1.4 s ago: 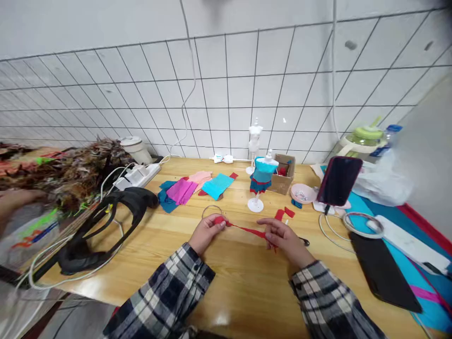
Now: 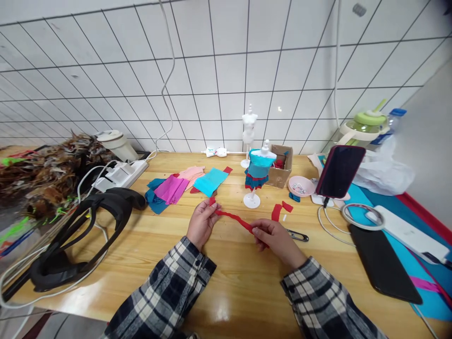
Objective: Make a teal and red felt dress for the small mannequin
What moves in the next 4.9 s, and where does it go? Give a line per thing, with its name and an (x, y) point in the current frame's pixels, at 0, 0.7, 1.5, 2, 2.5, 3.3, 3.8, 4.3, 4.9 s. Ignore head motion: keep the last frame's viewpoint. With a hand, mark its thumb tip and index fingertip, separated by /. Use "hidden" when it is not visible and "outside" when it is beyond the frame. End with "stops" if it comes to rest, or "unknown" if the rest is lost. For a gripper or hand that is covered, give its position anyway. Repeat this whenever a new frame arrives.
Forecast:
long red felt strip: (237, 218) (247, 221) (245, 222) (236, 218) (236, 209) (248, 219) (240, 216) stops
small black thread snips: (296, 235) (296, 235) (296, 235) (282, 233) (282, 216) (267, 230) (267, 226) (251, 237) (251, 238)
left hand: (218, 205)/(214, 202) (236, 216)/(255, 237) (236, 214)/(245, 225) (241, 223)/(239, 214) (245, 222)/(232, 198) (260, 244)/(239, 206) (248, 229)/(232, 201) (243, 224)/(227, 198) (245, 226)/(230, 201)
right hand: (251, 229)/(250, 229) (252, 226)/(249, 216) (249, 232)/(252, 209) (276, 226)/(280, 226) (282, 223)/(288, 225) (254, 233)/(255, 235) (270, 224)/(261, 225) (251, 238)/(249, 245) (251, 238)/(251, 247)

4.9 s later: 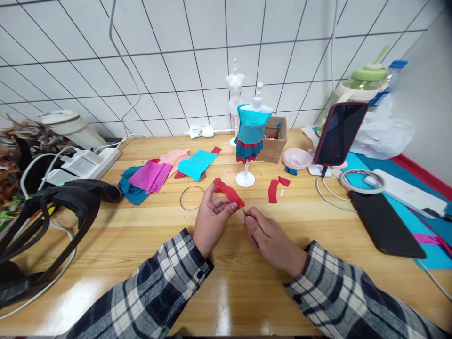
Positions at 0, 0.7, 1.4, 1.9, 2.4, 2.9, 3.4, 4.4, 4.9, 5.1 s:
left hand: (239, 205)/(219, 181) (241, 207)/(223, 181) (242, 206)/(217, 178) (242, 207)/(219, 178) (243, 208)/(220, 178) (243, 209)/(221, 178) (246, 211)/(221, 178) (243, 210)/(218, 176) (244, 211)/(218, 176) (248, 215)/(222, 178)

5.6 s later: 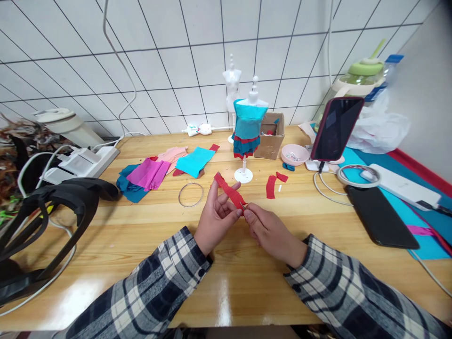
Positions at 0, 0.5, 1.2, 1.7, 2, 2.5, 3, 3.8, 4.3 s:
left hand: (246, 210)/(219, 175) (244, 210)/(209, 172) (249, 216)/(217, 173) (239, 205)/(217, 173) (239, 203)/(218, 174) (241, 205)/(220, 174) (241, 205)/(220, 174) (243, 210)/(228, 178) (241, 207)/(222, 175)

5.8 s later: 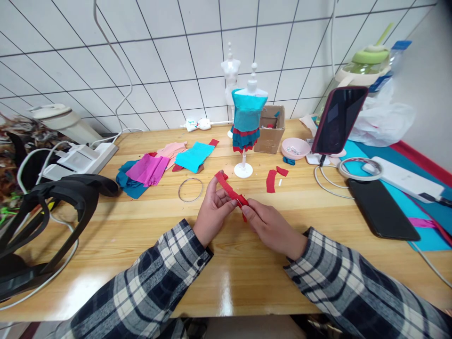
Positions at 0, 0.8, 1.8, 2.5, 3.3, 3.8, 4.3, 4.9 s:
small black thread snips: (244, 204) (244, 204) (244, 203) (243, 202) (245, 203) (247, 198) (246, 198) (257, 203)
right hand: (243, 207)/(241, 215) (242, 208)/(243, 217) (242, 208)/(239, 213) (243, 208)/(239, 213) (244, 207)/(241, 214) (247, 200)/(242, 205) (245, 203)/(242, 200) (247, 205)/(246, 203)

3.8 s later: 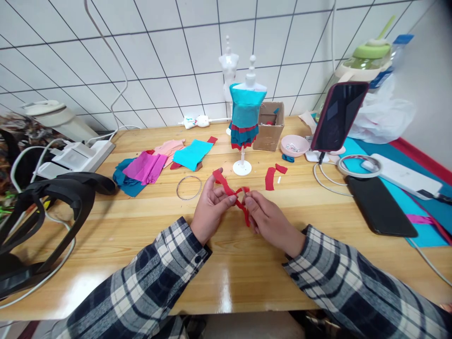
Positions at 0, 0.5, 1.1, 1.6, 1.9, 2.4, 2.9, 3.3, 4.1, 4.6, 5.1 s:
small black thread snips: (246, 196) (245, 196) (255, 201) (256, 198) (245, 196) (243, 201) stops
right hand: (245, 198)/(240, 203) (244, 201)/(240, 198) (246, 203)/(244, 201) (255, 192)/(248, 193) (245, 199)/(240, 204) (243, 204)/(242, 209) (242, 204)/(244, 212) (242, 206)/(241, 215) (241, 207)/(242, 214) (241, 204)/(244, 218) (242, 204)/(244, 216)

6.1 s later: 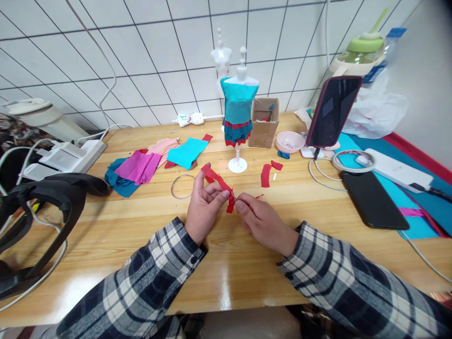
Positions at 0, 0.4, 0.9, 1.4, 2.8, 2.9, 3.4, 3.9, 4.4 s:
right hand: (237, 202)/(239, 214) (236, 203)/(241, 215) (236, 201)/(234, 209) (237, 202)/(233, 206) (238, 201)/(236, 210) stops

